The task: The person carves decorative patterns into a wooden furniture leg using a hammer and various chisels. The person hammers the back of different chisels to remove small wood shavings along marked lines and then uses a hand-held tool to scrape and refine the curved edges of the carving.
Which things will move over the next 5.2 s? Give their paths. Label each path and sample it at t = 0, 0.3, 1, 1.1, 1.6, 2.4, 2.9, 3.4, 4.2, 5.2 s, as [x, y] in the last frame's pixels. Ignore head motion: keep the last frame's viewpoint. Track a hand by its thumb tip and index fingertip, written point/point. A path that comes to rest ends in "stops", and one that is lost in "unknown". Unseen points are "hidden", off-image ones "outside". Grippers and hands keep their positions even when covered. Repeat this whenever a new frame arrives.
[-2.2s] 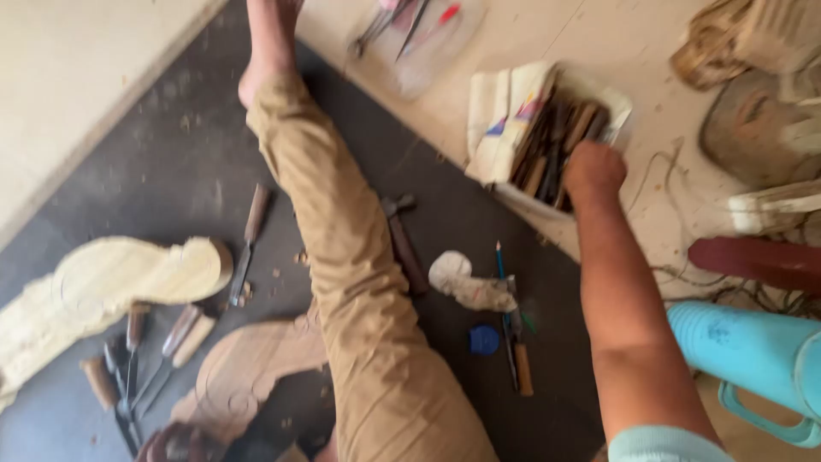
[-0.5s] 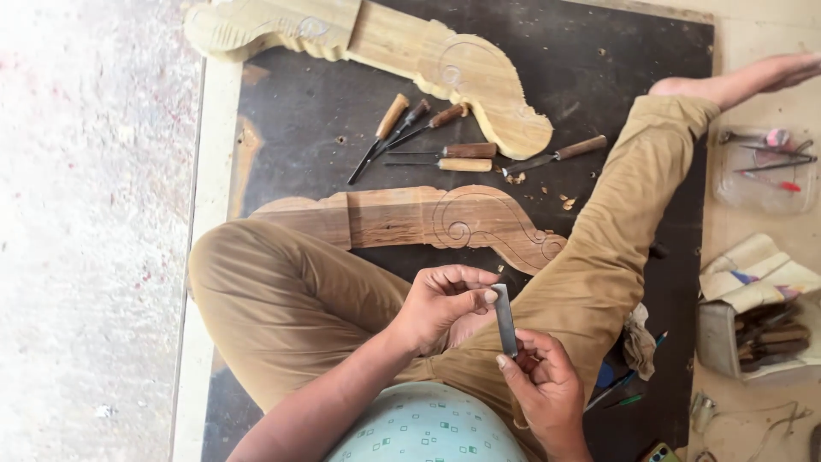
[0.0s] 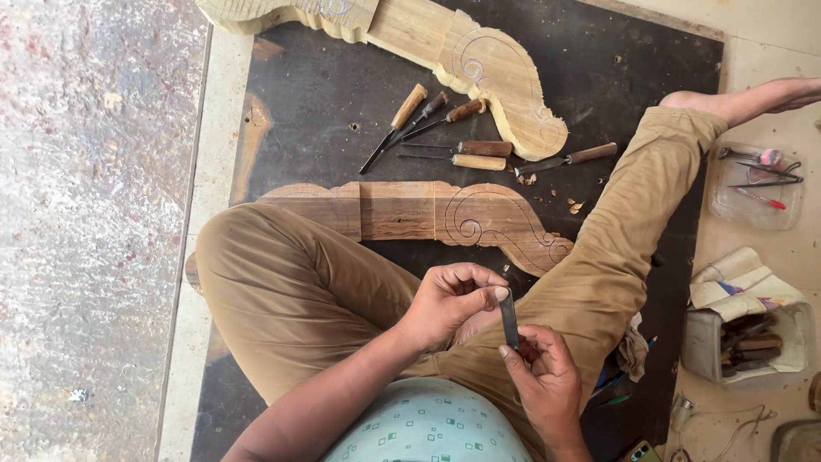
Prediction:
ball-peen hammer with dark red handle: [670, 260] [670, 260] [670, 260] [670, 260] [649, 283] [631, 202] [452, 154] [514, 151] [500, 167] [495, 183]
wide chisel with tan wooden handle: [512, 338] [510, 337] [504, 373] [484, 361] [388, 200] [411, 177] [437, 189] [417, 189] [407, 234] [397, 235]
left hand: [496, 295]/[501, 288] [493, 286]/[502, 284] [506, 323]/[527, 299] [499, 314]/[517, 295] [449, 214]/[441, 208] [455, 196]/[449, 191] [461, 200]/[456, 194] [450, 206]/[449, 199] [450, 234]/[451, 230] [446, 238]/[444, 230]
right hand: [505, 354]/[519, 328] [505, 350]/[518, 326] [520, 343]/[508, 330] [522, 342]/[509, 332] [629, 302]/[633, 302] [606, 232]/[617, 221] [486, 168]/[491, 143] [511, 185]/[529, 167] [506, 196]/[515, 169] [502, 220]/[513, 190]

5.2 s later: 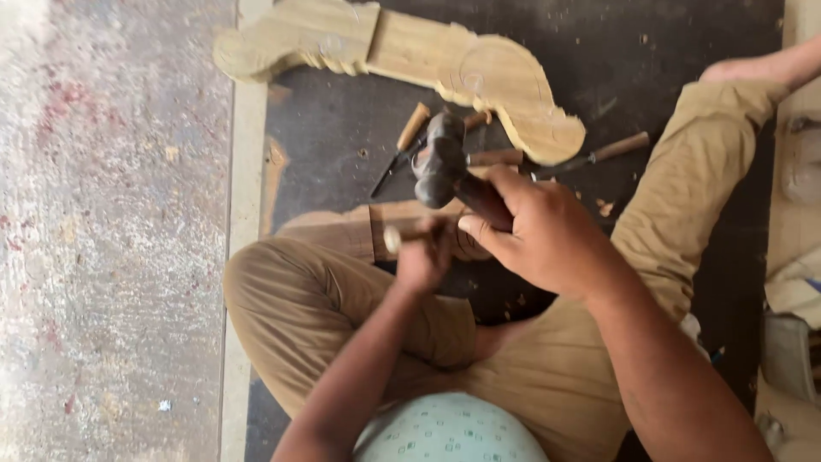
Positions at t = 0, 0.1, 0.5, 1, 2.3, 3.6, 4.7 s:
ball-peen hammer with dark red handle: [467, 186] [468, 194] [442, 174] [453, 227] [456, 246] [448, 267] [426, 265]
wide chisel with tan wooden handle: [413, 235] [417, 220] [398, 198] [381, 237] [380, 269] [375, 272] [447, 316]
left hand: [451, 238]/[449, 230] [445, 224]/[441, 220] [449, 228]/[443, 218] [442, 242]/[440, 233] [444, 249]/[438, 231] [445, 262]/[436, 250] [475, 292]/[471, 276]
right hand: [467, 225]/[479, 194] [464, 233]/[474, 198] [432, 220]/[441, 191] [466, 261]/[478, 225] [469, 273]/[477, 243] [478, 284]/[486, 264] [473, 261]/[470, 251]

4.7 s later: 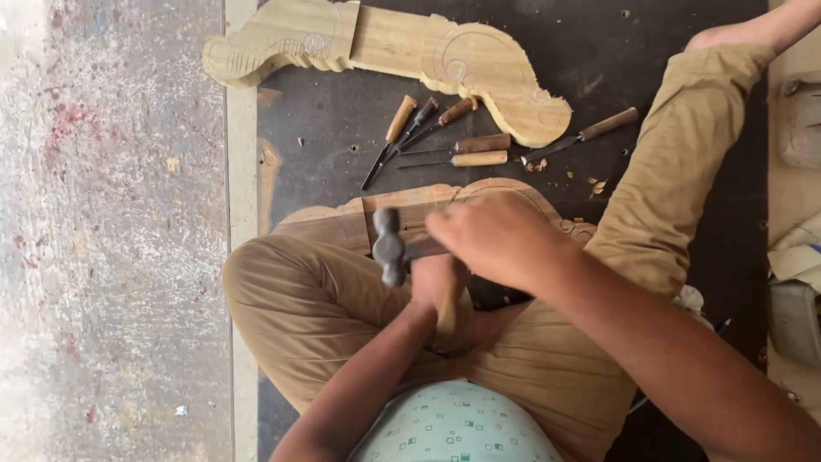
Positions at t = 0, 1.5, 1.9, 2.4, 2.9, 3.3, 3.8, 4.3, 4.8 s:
ball-peen hammer with dark red handle: [413, 245] [692, 248] [666, 215] [593, 206] [614, 241] [645, 262] [610, 234] [580, 227] [627, 204]
wide chisel with tan wooden handle: [449, 298] [524, 198] [517, 205] [513, 204] [496, 178] [519, 207] [515, 213] [517, 217] [434, 190]
left hand: [476, 272]/[471, 256] [485, 200]/[513, 203] [482, 199]/[511, 202] [474, 199]/[505, 204] [470, 186]/[485, 186] [485, 196]/[510, 208] [483, 201]/[508, 208] [483, 199]/[508, 208] [414, 199]/[431, 193]
right hand: [460, 238]/[456, 228] [632, 243]/[636, 261] [600, 219]/[613, 223] [560, 228]/[576, 226] [577, 255]/[590, 254] [600, 270]/[615, 268] [573, 249]/[585, 251] [554, 244]/[570, 245] [592, 215]/[604, 212]

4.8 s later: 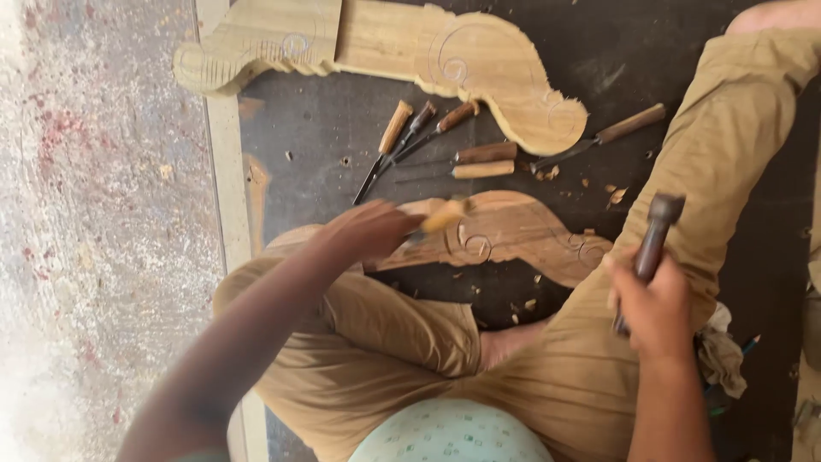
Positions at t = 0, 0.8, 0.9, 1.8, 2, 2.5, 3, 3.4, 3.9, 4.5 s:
ball-peen hammer with dark red handle: [650, 253] [659, 51] stops
wide chisel with tan wooden handle: [430, 225] [422, 268] [465, 300] [695, 424] [693, 411] [706, 407] hidden hidden hidden hidden
reddish-brown carved wooden furniture leg: [413, 244] [413, 244] [413, 244] [422, 254] [417, 248] [424, 239] [513, 231] [530, 234] [542, 224] [545, 215]
left hand: [408, 233]/[428, 225] [408, 240]/[426, 220] [430, 256]/[454, 236] [418, 272]/[412, 226] [424, 284]/[403, 207] [431, 268]/[419, 205] [531, 260]/[529, 198] [428, 300]/[398, 235] [446, 283]/[417, 226] [437, 320]/[430, 277]
right hand: [608, 262]/[622, 258] [552, 191]/[554, 168] [491, 286]/[485, 243] [699, 430]/[713, 434] [672, 418]/[690, 425] [671, 421]/[694, 434] [717, 429]/[732, 424] [716, 413]/[737, 410] [687, 376]/[709, 375] [694, 335]/[705, 348]

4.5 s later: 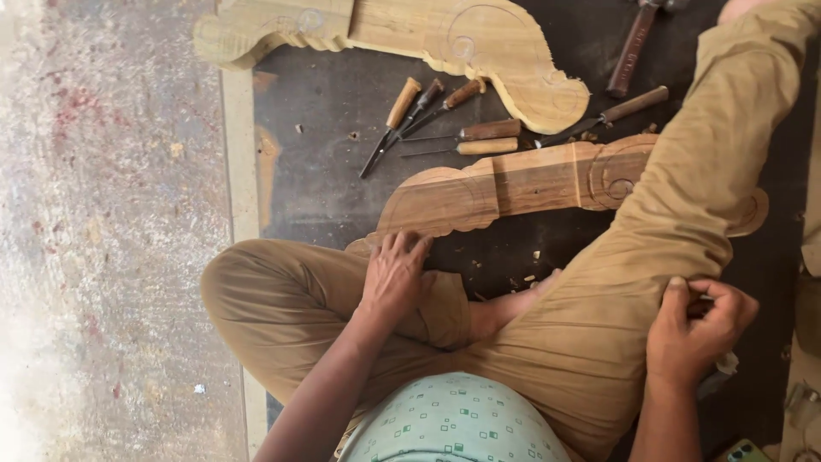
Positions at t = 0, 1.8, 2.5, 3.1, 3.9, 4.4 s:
ball-peen hammer with dark red handle: [636, 41] hidden [609, 36] [668, 136] [591, 308] [633, 296]
reddish-brown carved wooden furniture leg: [536, 181] [518, 181] stops
narrow gouge with yellow-orange wooden handle: [390, 127] [390, 127] [367, 121] [434, 163] [477, 199] [471, 208]
left hand: [435, 279]/[429, 239] [497, 275]/[501, 256] [359, 149]/[353, 146] [422, 197]/[430, 185] [444, 208]/[475, 201] [449, 213]/[474, 211]
right hand: [675, 288]/[686, 299] [722, 325]/[731, 326] [591, 76]/[617, 59] [636, 157]/[642, 151] [554, 322]/[562, 313] [567, 308]/[579, 298]

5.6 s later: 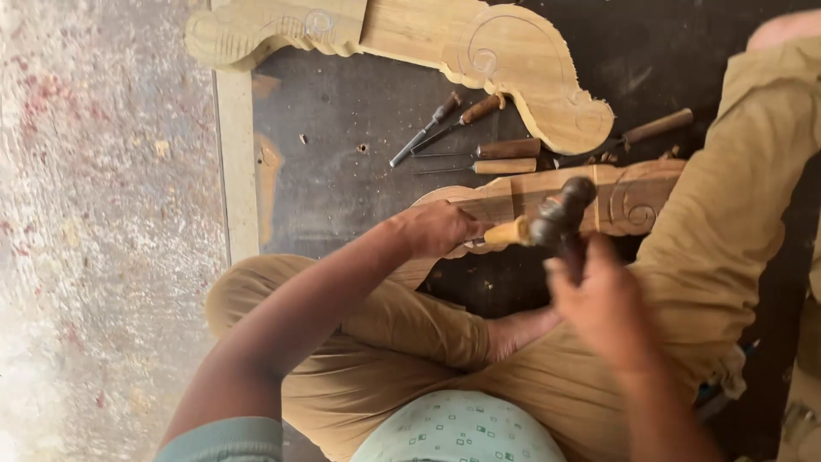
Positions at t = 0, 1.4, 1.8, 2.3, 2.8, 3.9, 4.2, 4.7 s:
ball-peen hammer with dark red handle: [566, 234] [624, 165] [532, 206] [662, 222] [550, 222] [675, 250] [511, 263] [631, 290]
narrow gouge with yellow-orange wooden handle: [494, 236] [490, 218] [480, 215] [483, 211] [463, 194] [451, 255] stops
left hand: [464, 229]/[494, 224] [458, 220]/[485, 208] [461, 220]/[477, 208] [460, 223]/[478, 203] [456, 224]/[460, 206] [460, 226]/[461, 219] [473, 242]/[471, 224] [463, 231]/[464, 217]
right hand: [554, 267]/[568, 260] [585, 221]/[608, 225] [535, 235]/[553, 231] [565, 219]/[584, 227] [539, 250]/[559, 241] [628, 276]/[638, 290] [548, 277]/[555, 259] [603, 329]/[614, 310]

